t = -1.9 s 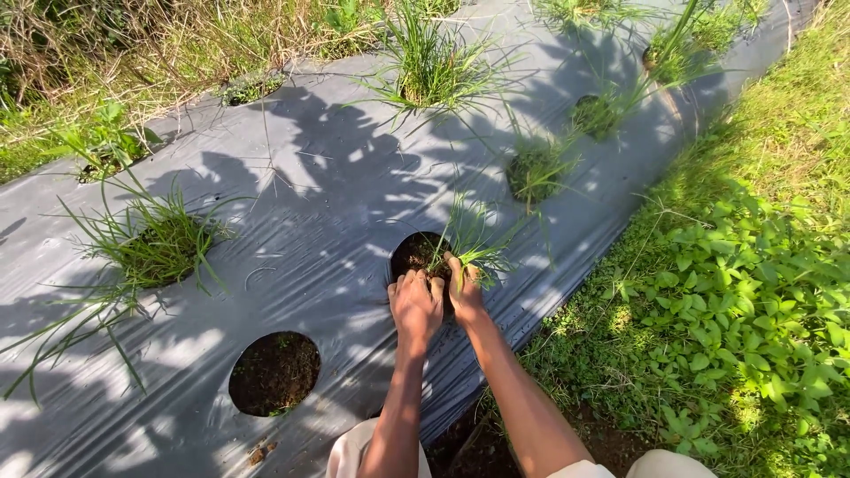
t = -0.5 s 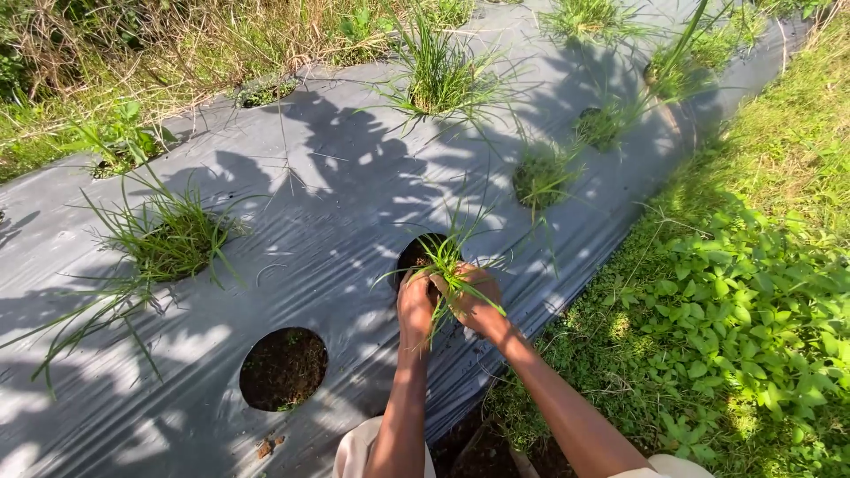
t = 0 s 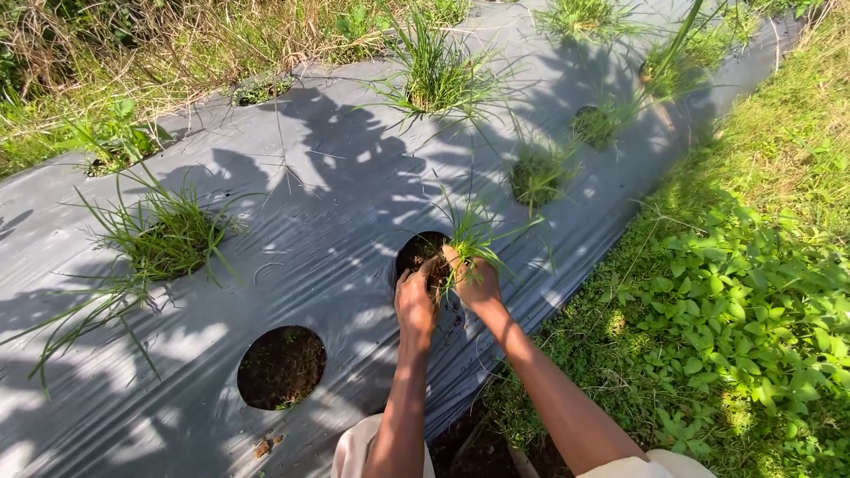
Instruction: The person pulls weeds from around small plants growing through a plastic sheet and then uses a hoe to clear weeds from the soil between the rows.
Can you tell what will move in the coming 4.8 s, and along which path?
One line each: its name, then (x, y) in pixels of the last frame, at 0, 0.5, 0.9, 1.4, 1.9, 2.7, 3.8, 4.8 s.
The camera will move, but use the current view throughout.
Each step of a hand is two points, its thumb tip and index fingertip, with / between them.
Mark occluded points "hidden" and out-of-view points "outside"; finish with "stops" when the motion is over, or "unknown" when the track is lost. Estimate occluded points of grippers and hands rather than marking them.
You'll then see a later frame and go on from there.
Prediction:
leafy grass weed clump: (467, 247) (502, 207) (547, 319) (542, 352) stops
long-bladed grass weed with roots: hidden (442, 265) (446, 268) (420, 258) (425, 265) (453, 253) (465, 247) (467, 231)
left hand: (432, 280)/(434, 259) (438, 283)/(436, 258) (436, 283)/(437, 270) (414, 283)/(411, 277) (421, 276)/(419, 268) (435, 277)/(436, 259) (442, 292)/(435, 270) (439, 289)/(419, 261)
right hand: (441, 258)/(456, 258) (479, 225)/(486, 230) (536, 330)/(545, 320) (514, 388)/(536, 395) (431, 289)/(429, 276) (439, 263)/(438, 286) (454, 247)/(453, 262) (456, 228)/(448, 244)

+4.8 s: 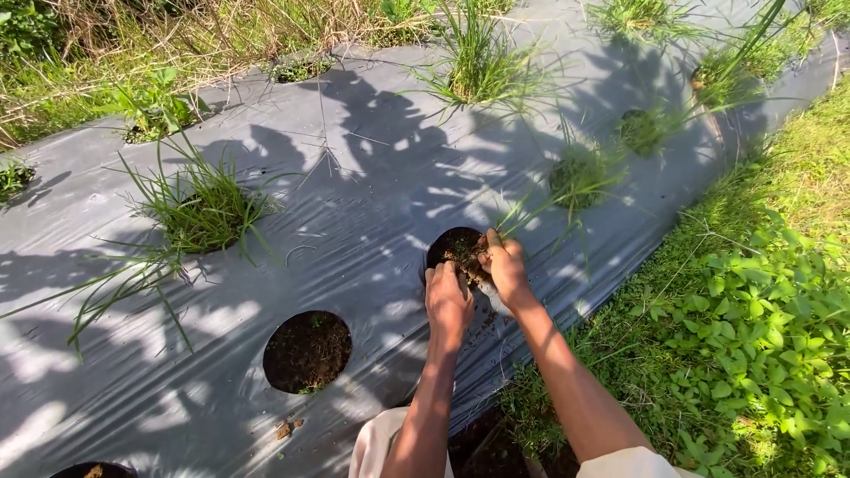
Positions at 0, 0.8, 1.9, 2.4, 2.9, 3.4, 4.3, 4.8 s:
long-bladed grass weed with roots: (499, 234) (480, 235) (487, 226) (534, 212) (635, 306) (565, 394) hidden hidden
left hand: (466, 291)/(448, 260) (460, 272)/(463, 267) (464, 283)/(458, 270) (461, 276)/(459, 269) (455, 280)/(450, 269) (460, 295)/(449, 263) (444, 288)/(441, 272) (447, 287)/(445, 271)
right hand: (489, 230)/(478, 245) (463, 244)/(463, 274) (472, 230)/(470, 268) (527, 215)/(509, 236) (606, 321)/(597, 343) (552, 440)/(564, 410) (451, 258)/(450, 249) (448, 251)/(445, 246)

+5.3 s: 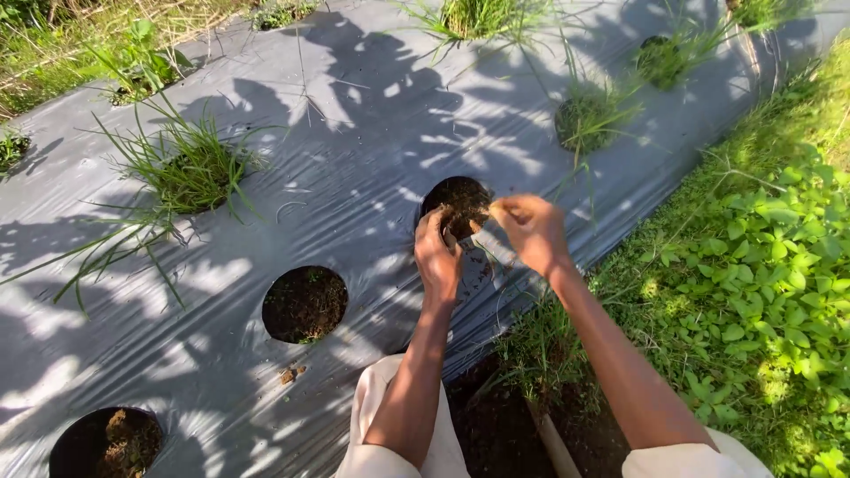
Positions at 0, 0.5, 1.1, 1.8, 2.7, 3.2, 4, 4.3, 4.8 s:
wooden-handled hand hoe: (545, 425) (545, 425) (539, 434) (547, 450) (649, 438) (628, 404) (535, 399) (529, 393) (525, 389)
long-bladed grass weed with roots: (546, 345) (588, 349) (574, 345) (641, 413) (611, 370) (579, 410) (596, 467) stops
bunch of small uprooted weeds: (534, 364) (534, 364) (533, 367) (604, 423) (556, 388) (516, 453) outside stops
left hand: (452, 227)/(449, 214) (566, 326)/(573, 307) (561, 388)/(558, 340) (657, 384)/(642, 359) (591, 408)/(580, 353) outside/(573, 439) (525, 381)/(540, 368) (522, 359)/(551, 337) (516, 350)/(526, 330)
right hand: (494, 210)/(493, 209) (591, 381)/(583, 366) (553, 468)/(562, 435) outside/(554, 450) (646, 426)/(641, 435) (628, 390)/(636, 398) (544, 390)/(537, 390) (536, 382)/(536, 379) (534, 380)/(527, 381)

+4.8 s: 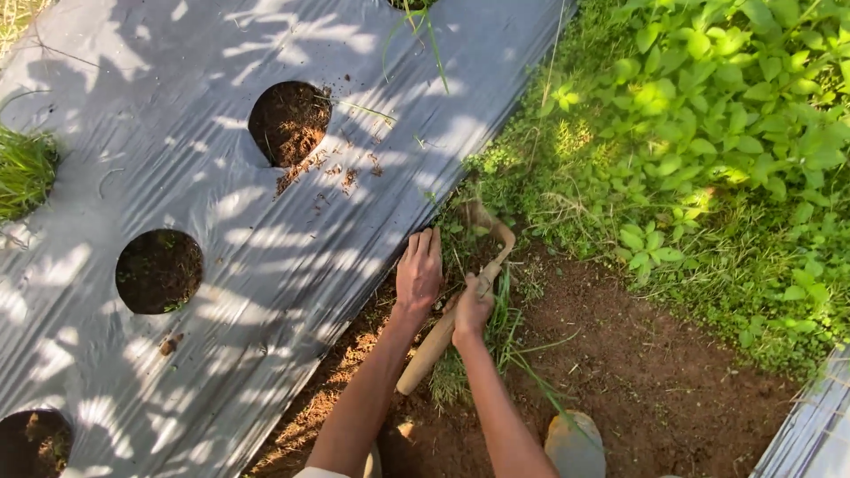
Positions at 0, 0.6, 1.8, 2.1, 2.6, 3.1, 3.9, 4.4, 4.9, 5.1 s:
wooden-handled hand hoe: (473, 292) (476, 296) (483, 303) (464, 312) (466, 310) (468, 309) (459, 325) (457, 322) (463, 330) (490, 319)
left hand: (435, 253)/(438, 230) (438, 249)/(440, 241) (439, 253)/(437, 244) (441, 255)/(439, 249) (439, 264)/(440, 259) (435, 271)/(426, 258) (427, 269)/(434, 262) (431, 276)/(433, 270) (438, 288)/(434, 276) (456, 296)/(445, 274)
right hand: (469, 279)/(471, 283) (471, 286)/(467, 290) (472, 288)/(471, 295) (459, 297)/(451, 305) (461, 298)/(463, 298) (457, 301)/(448, 305) (450, 306)/(440, 308) (452, 314)/(445, 318) (455, 321)/(458, 327) (476, 309)/(477, 314)

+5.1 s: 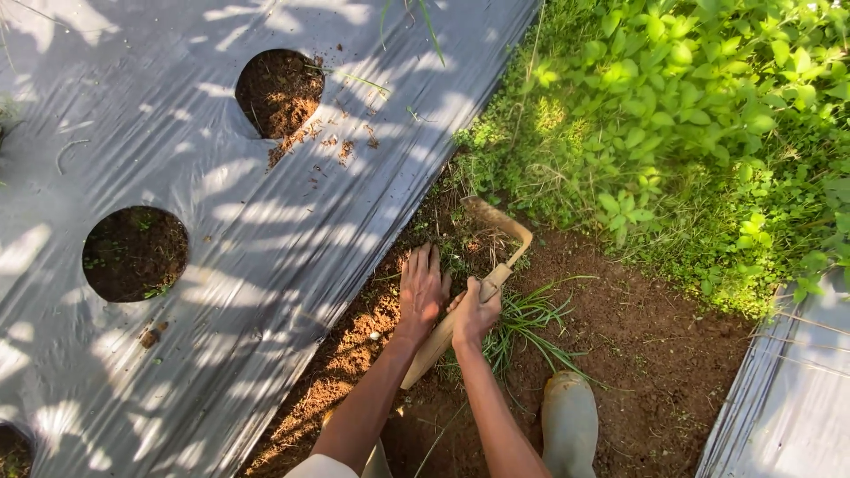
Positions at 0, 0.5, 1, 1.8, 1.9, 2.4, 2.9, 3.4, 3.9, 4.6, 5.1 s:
wooden-handled hand hoe: (486, 288) (564, 269) (580, 268) (500, 302) (513, 300) (528, 279) (549, 273) (559, 283) (553, 284) (559, 283) (567, 284)
long-bladed grass weed with roots: (519, 319) (511, 314) (503, 311) (437, 286) stops
left hand: (452, 268)/(438, 248) (505, 303)/(483, 267) (460, 342)/(483, 327) (515, 241)/(531, 235) (524, 231)/(542, 215) (504, 232)/(492, 222) (500, 233)/(495, 236) (504, 233)/(499, 238) (503, 233)/(499, 237) stops
right hand: (472, 279)/(472, 285) (550, 256)/(551, 262) (570, 257)/(570, 262) (498, 289)/(513, 296) (507, 289)/(514, 292) (527, 268)/(541, 273) (537, 264)/(539, 268) (543, 272)/(545, 277) (544, 278)/(549, 280) (552, 274)/(555, 279) (554, 277)/(556, 284)

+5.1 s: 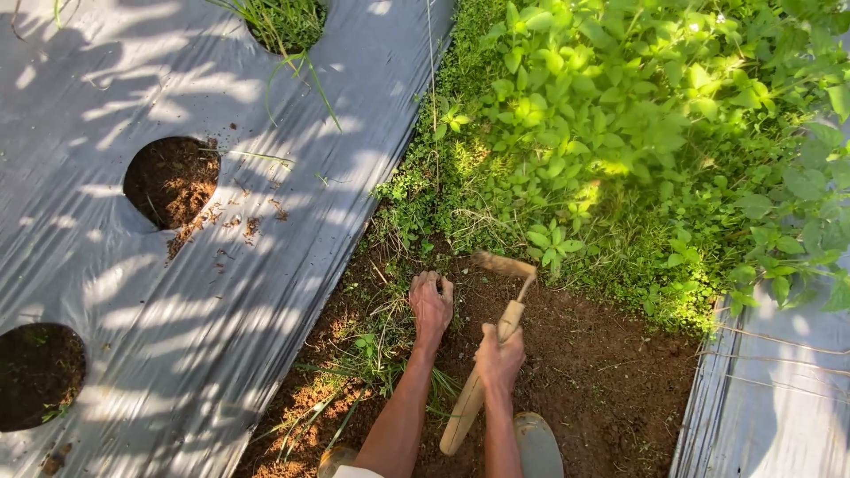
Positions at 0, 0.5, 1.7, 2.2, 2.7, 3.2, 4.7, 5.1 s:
wooden-handled hand hoe: (503, 331) (512, 330) (475, 321) (471, 307) (474, 303) (453, 329) (470, 330) (485, 333)
long-bladed grass weed with roots: (373, 355) (373, 355) (373, 355) (373, 355) (373, 355) (373, 355) (402, 384) (407, 375)
left hand: (440, 279)/(441, 282) (441, 281)/(439, 283) (439, 304)/(436, 310) (383, 344)/(384, 334) (390, 321)/(393, 310) (412, 307)/(422, 299) (409, 385)/(432, 348) (397, 363)/(415, 352)
right hand: (489, 325)/(493, 331) (495, 320)/(501, 325) (472, 303)/(464, 319) (464, 289)/(458, 306) (470, 286)/(462, 304) (447, 305)/(440, 325) (459, 312)/(458, 331) (479, 312)/(474, 330)

